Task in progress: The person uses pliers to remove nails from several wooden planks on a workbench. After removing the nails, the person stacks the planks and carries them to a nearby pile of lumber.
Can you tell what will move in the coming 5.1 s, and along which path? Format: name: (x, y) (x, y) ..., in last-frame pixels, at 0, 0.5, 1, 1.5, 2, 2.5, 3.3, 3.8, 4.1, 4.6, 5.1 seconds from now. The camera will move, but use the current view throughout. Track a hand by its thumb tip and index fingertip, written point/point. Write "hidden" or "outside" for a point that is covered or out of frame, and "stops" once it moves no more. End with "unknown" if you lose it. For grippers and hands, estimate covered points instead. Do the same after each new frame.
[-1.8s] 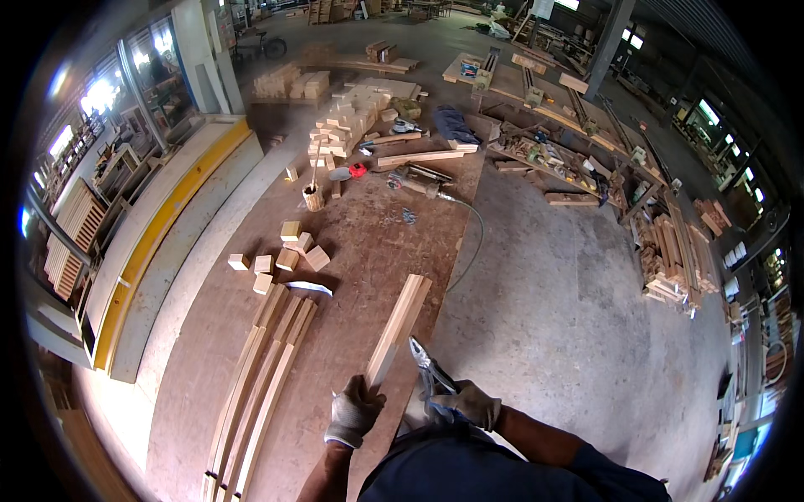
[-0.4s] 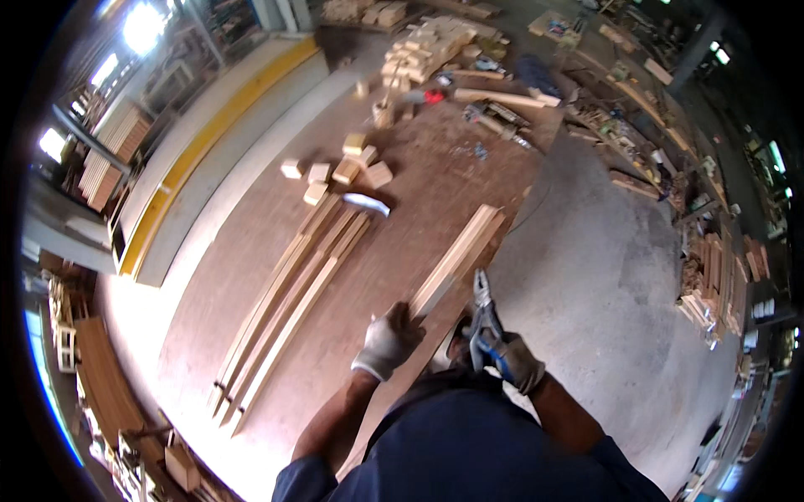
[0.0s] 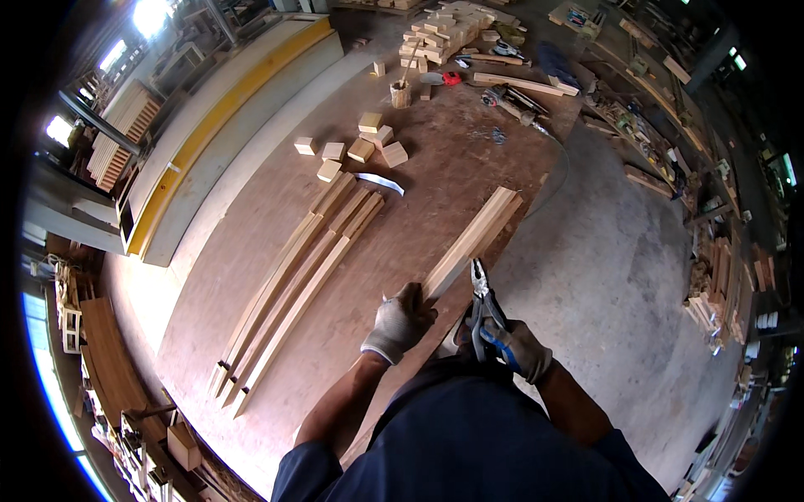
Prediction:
pliers with blue-grey handles: (484, 301) (477, 294) (479, 286) (466, 277) (470, 277) (486, 294) (511, 274) (507, 289) (509, 291) (495, 300) (501, 296)
long wooden plank: (433, 286) (439, 274) (448, 263) (439, 255) (442, 258) (436, 284) (408, 306) (406, 324) stops
left hand: (433, 310)/(419, 297) (436, 301)/(423, 283) (445, 292)/(432, 271) (434, 290)/(423, 275) (440, 295)/(426, 280) (427, 322)/(424, 307) (411, 346)/(408, 333) (403, 357)/(397, 346) (402, 357)/(398, 346) (403, 352)/(397, 344) (403, 347)/(393, 345)
right hand: (488, 323)/(475, 333) (480, 318)/(461, 319) (470, 309)/(451, 310) (459, 300)/(448, 299) (454, 309)/(446, 308) (491, 319)/(495, 314) (500, 301)/(504, 291) (502, 311)/(497, 315) (503, 313)/(498, 318) (496, 324)/(499, 321) (499, 321)/(501, 325)

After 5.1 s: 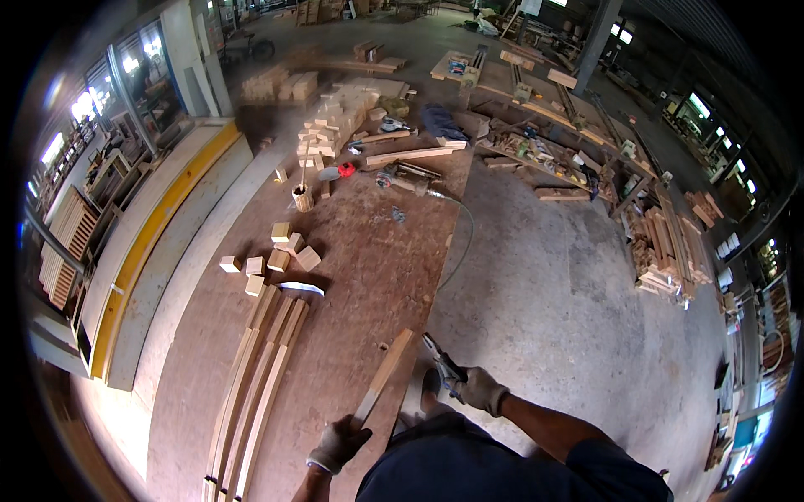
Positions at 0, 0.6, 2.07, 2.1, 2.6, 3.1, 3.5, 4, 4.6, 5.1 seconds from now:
pliers with blue-grey handles: (441, 360) (447, 349) (449, 338) (449, 338) (447, 336) (456, 346) (451, 362) (461, 371) (458, 381) (436, 376)
long wooden plank: (363, 412) (365, 412) (361, 413) (361, 413) (360, 412) (364, 411) (340, 388) (310, 409) stops
long wooden plank: (265, 395) (265, 395) (265, 395) (265, 395) (265, 395) (265, 395) (265, 395) (265, 395) (290, 381) (347, 371)
left hand: (367, 431)/(357, 431) (371, 433)/(359, 431) (369, 432)/(365, 423) (369, 433)/(366, 424) (368, 430)/(363, 418) (375, 427)/(370, 415) (356, 404)/(352, 393) (306, 388)/(289, 380) (288, 407)/(282, 397) (326, 396)/(320, 386)
right hand: (446, 382)/(450, 385) (450, 371)/(454, 369) (465, 357)/(468, 339) (465, 357)/(468, 338) (466, 354)/(468, 335) (456, 359)/(449, 376) (456, 372)/(449, 388) (463, 381)/(462, 388) (459, 399)/(462, 403) (440, 399)/(443, 398)

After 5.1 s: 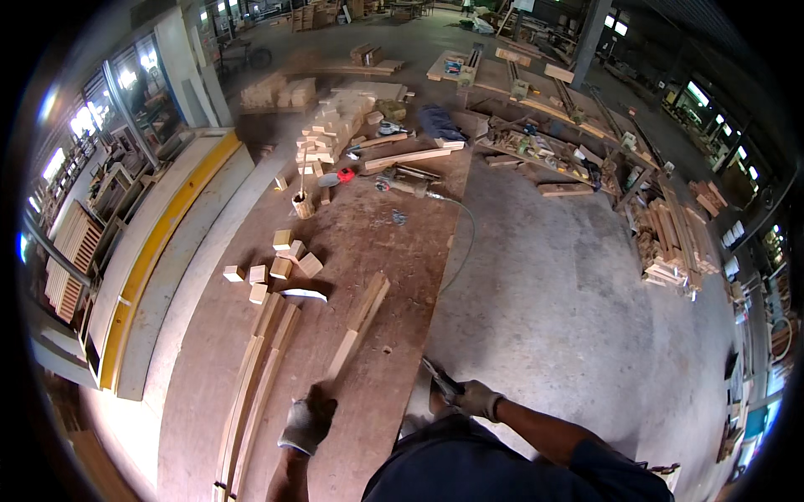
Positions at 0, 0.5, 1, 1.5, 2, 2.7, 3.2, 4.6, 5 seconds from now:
pliers with blue-grey handles: (441, 378) (432, 369) (426, 371) (425, 370) (428, 367) (428, 361) (426, 357) (439, 374) (444, 382)
long wooden plank: (330, 376) (380, 397) (372, 380) (375, 380) (377, 377) (379, 378) (379, 377) (363, 400) (380, 427)
left hand: (331, 401)/(324, 391) (378, 416)/(371, 418) (383, 396)/(371, 411) (389, 397)/(374, 412) (390, 394)/(376, 410) (399, 393)/(381, 404) (401, 394)/(380, 399) (365, 427)/(358, 424) (392, 462)/(397, 444)
right hand: (445, 400)/(449, 400) (435, 392)/(438, 395) (433, 394)/(433, 398) (431, 396)/(438, 393) (434, 392)/(431, 398) (433, 382)/(429, 390) (430, 377)/(420, 384) (448, 398)/(446, 403) (459, 415)/(453, 414)

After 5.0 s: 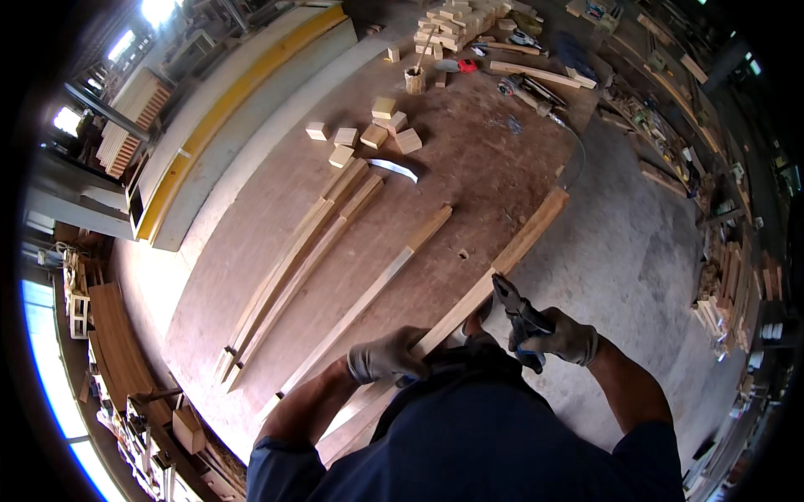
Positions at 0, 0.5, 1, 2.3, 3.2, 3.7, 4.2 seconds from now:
pliers with blue-grey handles: (519, 311) (516, 295) (521, 282) (505, 341) (562, 267) stops
long wooden plank: (436, 335) (438, 299) (437, 295) (451, 339) (429, 336) stops
left hand: (428, 377)/(439, 358) (432, 333)/(422, 322) (428, 322)/(417, 316) (442, 376)/(458, 346) (416, 374)/(418, 358) stops
right hand: (520, 352)/(512, 348) (516, 324)/(508, 313) (524, 308)/(529, 296) (512, 372)/(505, 359) (563, 293)/(567, 276) (568, 292)/(575, 278) (567, 297)/(573, 284)

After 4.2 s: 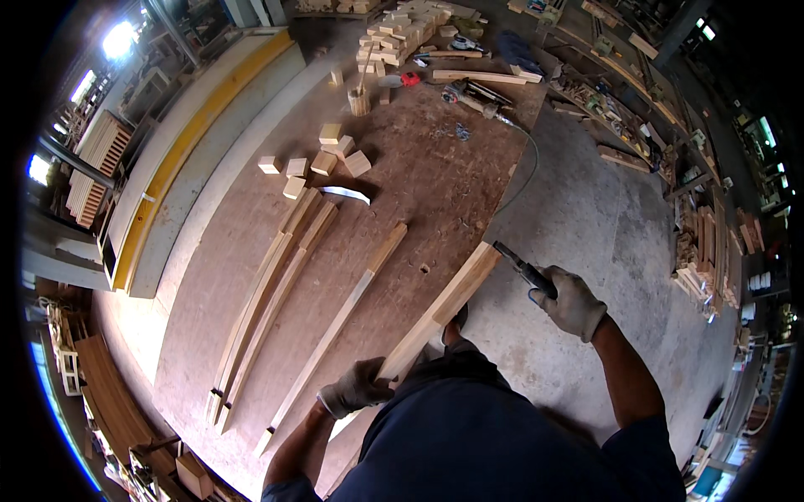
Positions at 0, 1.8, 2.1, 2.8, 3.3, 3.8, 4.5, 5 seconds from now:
pliers with blue-grey handles: (526, 270) (500, 312) (502, 315) (491, 327) (489, 331) (486, 331) (470, 322) (460, 325)
long wooden plank: (402, 355) (416, 295) (404, 309) (433, 238) (448, 215) (446, 227) (439, 226) (436, 241)
left hand: (395, 393)/(394, 378) (409, 319)/(402, 307) (385, 357)/(376, 344) (385, 352)/(379, 338) (387, 346)/(379, 329) (386, 357)/(380, 351) (377, 351)/(368, 344) (381, 346)/(379, 341)
right hand: (534, 295)/(538, 282) (494, 327)/(484, 336) (494, 330)/(491, 334) (485, 344)/(487, 353) (482, 349)/(483, 358) (479, 351)/(484, 358) (469, 344)/(474, 347) (462, 344)/(467, 348)

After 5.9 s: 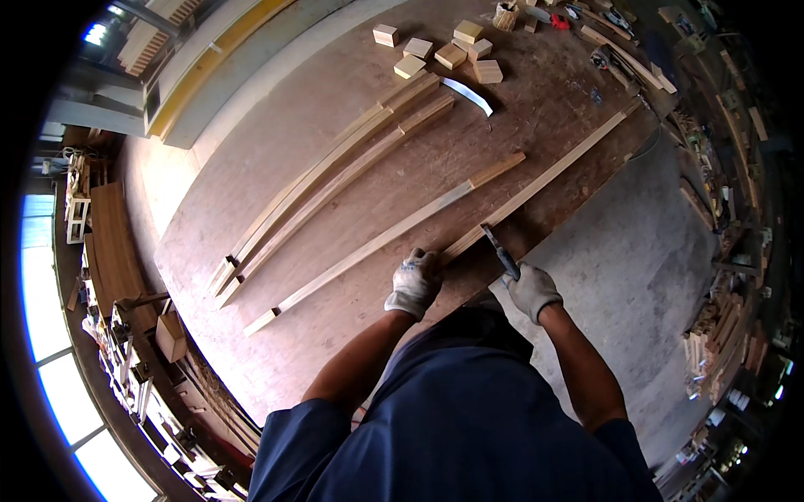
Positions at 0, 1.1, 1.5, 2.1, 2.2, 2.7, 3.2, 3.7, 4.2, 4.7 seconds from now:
pliers with blue-grey handles: (502, 254) (503, 257) (503, 265) (494, 261) (502, 261) (526, 269) (535, 304) (538, 319) (536, 314) (537, 300)
long wooden plank: (533, 188) (562, 167) (566, 166) (546, 174) (544, 176) (503, 201) (509, 194) (366, 75) (401, 268) (400, 279)
left hand: (439, 271)/(438, 258) (463, 257)/(458, 242) (462, 253)/(459, 245) (458, 248)/(460, 235) (458, 248)/(460, 236) (401, 299)/(399, 279) (474, 236)/(465, 222) (390, 158)/(386, 152) (370, 276)/(374, 284) (377, 278)/(392, 282)
right hand: (506, 278)/(517, 276) (503, 280)/(512, 290) (504, 288)/(505, 288) (503, 279)/(482, 286) (507, 281)/(488, 285) (518, 287)/(521, 290) (526, 312)/(524, 320) (528, 324)/(528, 331) (528, 319)/(527, 325) (528, 308)/(526, 313)

